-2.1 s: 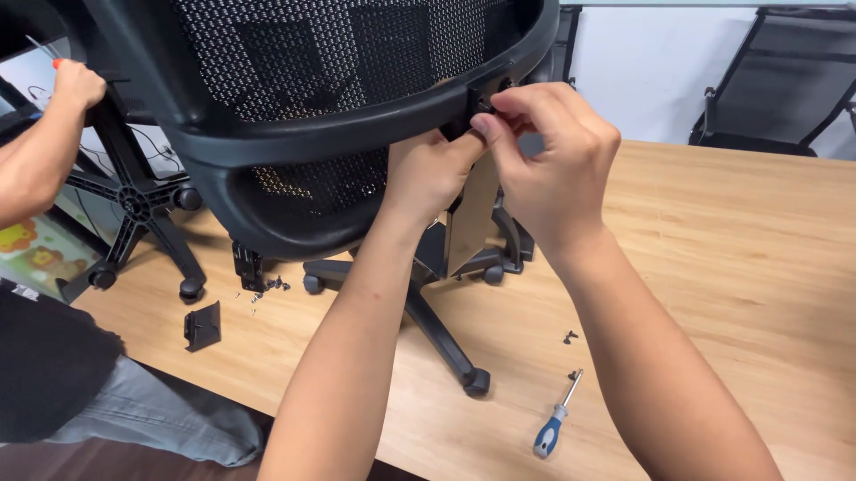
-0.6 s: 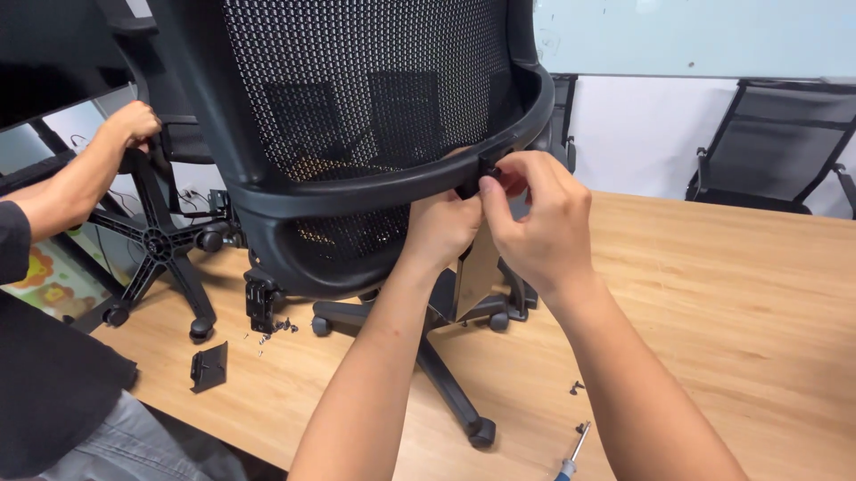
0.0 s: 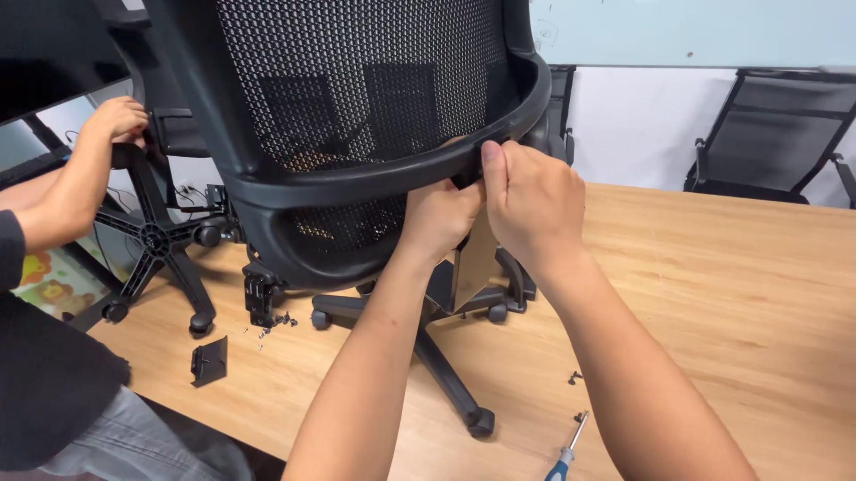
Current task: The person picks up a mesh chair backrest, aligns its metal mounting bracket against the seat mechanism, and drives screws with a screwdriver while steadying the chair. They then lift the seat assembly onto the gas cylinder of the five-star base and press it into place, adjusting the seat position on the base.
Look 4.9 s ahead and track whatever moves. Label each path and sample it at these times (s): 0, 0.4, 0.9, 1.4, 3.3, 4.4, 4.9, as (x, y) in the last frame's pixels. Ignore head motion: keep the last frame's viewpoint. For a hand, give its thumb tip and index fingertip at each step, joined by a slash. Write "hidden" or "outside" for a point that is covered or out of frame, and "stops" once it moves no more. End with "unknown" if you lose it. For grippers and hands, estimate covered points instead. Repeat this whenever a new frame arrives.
black mesh chair backrest: (361, 107) (358, 111) (363, 129) (336, 189) (363, 265) (378, 140) (385, 143)
small black screw: (578, 417) (578, 417) (578, 417) (578, 417) hidden (517, 220) (494, 216)
left hand: (499, 173)/(495, 148) (499, 174)/(497, 150) (496, 173)/(494, 147) (488, 179)/(487, 181) (467, 211)/(447, 227) (502, 175)/(502, 179) (507, 175)/(501, 184)
right hand: (490, 148)/(503, 176) (483, 153)/(508, 162) (481, 152)/(504, 163) (484, 159)/(501, 159) (581, 433)/(582, 423) (513, 227)/(521, 214) (492, 212)/(503, 205)

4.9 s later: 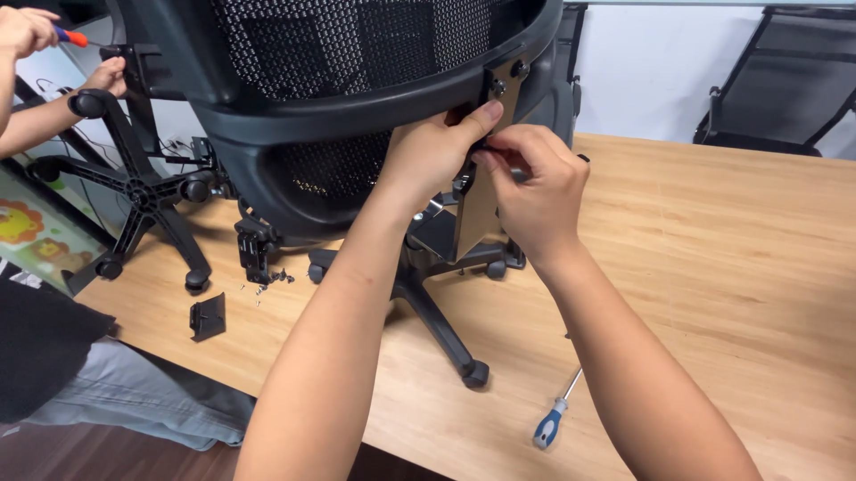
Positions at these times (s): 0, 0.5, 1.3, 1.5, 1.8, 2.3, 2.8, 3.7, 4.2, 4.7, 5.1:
black mesh chair backrest: (361, 69) (366, 77) (370, 79) (362, 78) (363, 78) (361, 84) (365, 83) (363, 81) (356, 85) (354, 90) (358, 93)
right hand: (481, 149)/(492, 141) (477, 152)/(486, 140) (472, 147)/(485, 148) (493, 151)/(499, 134) (491, 150)/(497, 143) (485, 149)/(488, 143) (477, 150)/(489, 143) (482, 140)/(495, 157) (470, 149)/(485, 151) (463, 140)/(483, 154) (467, 148)/(486, 156)

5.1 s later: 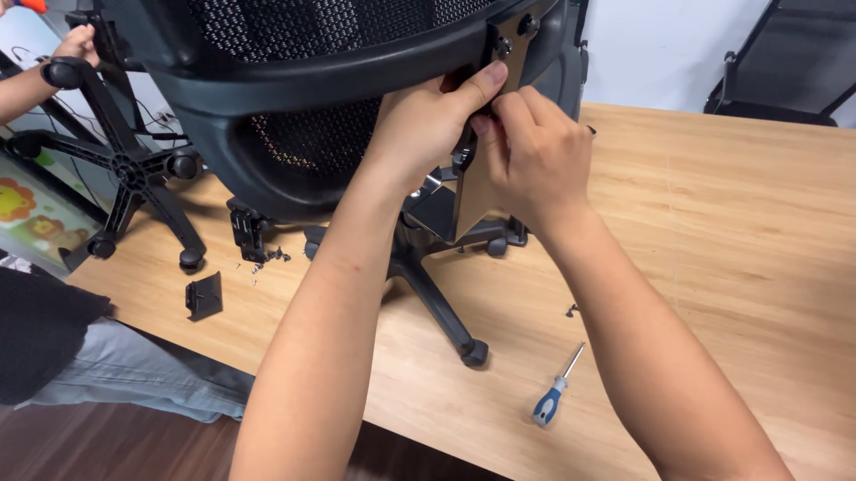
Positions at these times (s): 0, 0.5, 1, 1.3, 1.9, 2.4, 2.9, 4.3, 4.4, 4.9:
black mesh chair backrest: (354, 51) (297, 138) (287, 175) (313, 143) (290, 21) outside outside (310, 2) (311, 6) (316, 10)
small black screw: (570, 313) (570, 313) (570, 313) (553, 251) (519, 132) (462, 107) (490, 86) (507, 99) stops
left hand: (502, 69)/(495, 90) (498, 78)/(495, 91) (479, 136)/(456, 136) (478, 139)/(445, 105) (470, 141)/(436, 87) (433, 133)/(415, 95) (468, 125)/(438, 88) (493, 126)/(473, 81) stops
right hand: (476, 115)/(497, 124) (488, 114)/(503, 126) (559, 256)/(569, 258) (559, 327)/(559, 319) (514, 157)/(522, 137) (451, 130)/(453, 106) (480, 112)/(487, 93) (505, 105)/(513, 108) (507, 109)/(517, 102) (505, 111)/(514, 98)

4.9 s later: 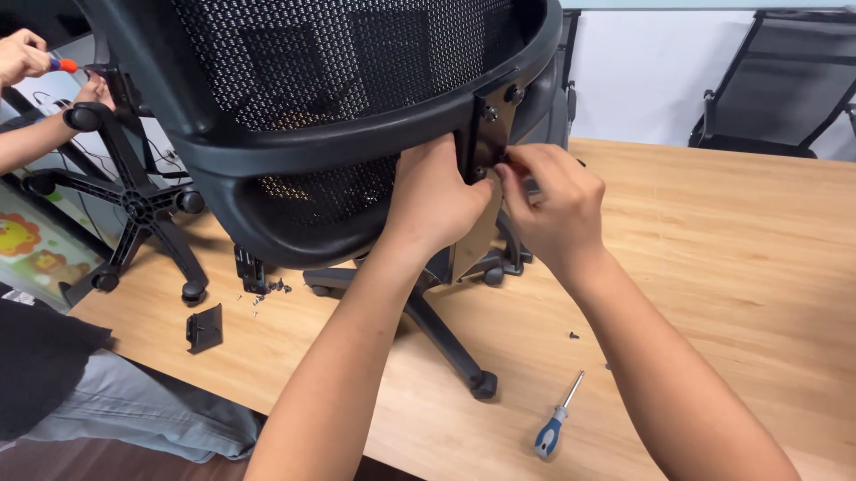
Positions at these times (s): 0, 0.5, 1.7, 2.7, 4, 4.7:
black mesh chair backrest: (345, 87) (347, 91) (346, 84) (343, 92) (346, 121) (338, 162)
right hand: (504, 163)/(511, 153) (499, 153)/(507, 162) (508, 144)/(513, 169) (503, 157)/(514, 157) (510, 147)/(517, 165) (520, 159)/(514, 201)

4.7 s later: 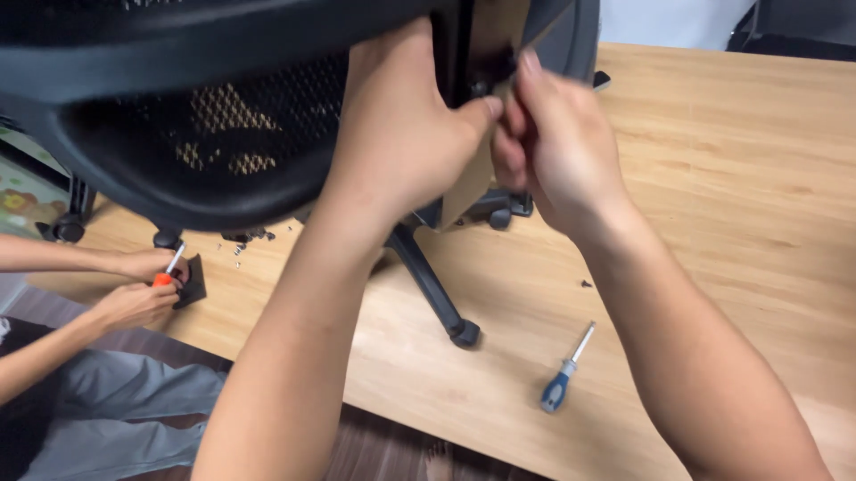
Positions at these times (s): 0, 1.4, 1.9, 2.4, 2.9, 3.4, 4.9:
black mesh chair backrest: (267, 73) outside outside outside outside outside outside
blue and white screwdriver: (567, 369) hidden hidden (591, 305) hidden hidden hidden
small black screw: (507, 64) (454, 68) hidden hidden hidden hidden hidden
left hand: (493, 101)/(454, 22) (449, 87)/(407, 21) (445, 123)/(412, 32) (440, 101)/outside (435, 82)/outside (430, 81)/outside (444, 60)/outside

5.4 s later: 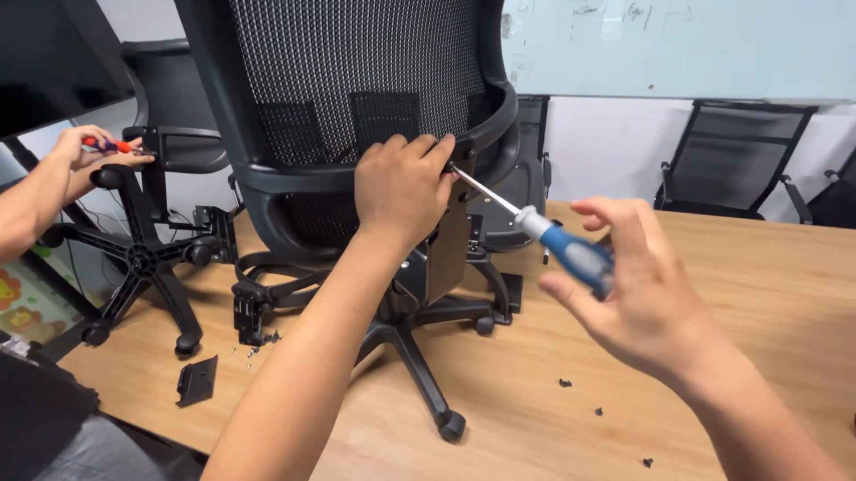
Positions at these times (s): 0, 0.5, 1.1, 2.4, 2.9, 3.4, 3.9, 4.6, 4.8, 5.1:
black mesh chair backrest: (354, 91) (357, 96) (356, 105) (355, 106) (354, 109) (356, 113) (357, 118) (354, 111) stops
blue and white screwdriver: (538, 227) (542, 213) (559, 201) (555, 209) (547, 212) (558, 208) (561, 208) (553, 212) stops
right hand: (557, 261)/(579, 219) (574, 248)/(592, 215) (593, 217)/(626, 203) (586, 230)/(623, 216) (563, 250)/(615, 224) (581, 243)/(630, 223) (592, 227)/(630, 203) (586, 232)/(617, 214) (581, 236)/(611, 219) (576, 238)/(613, 215)

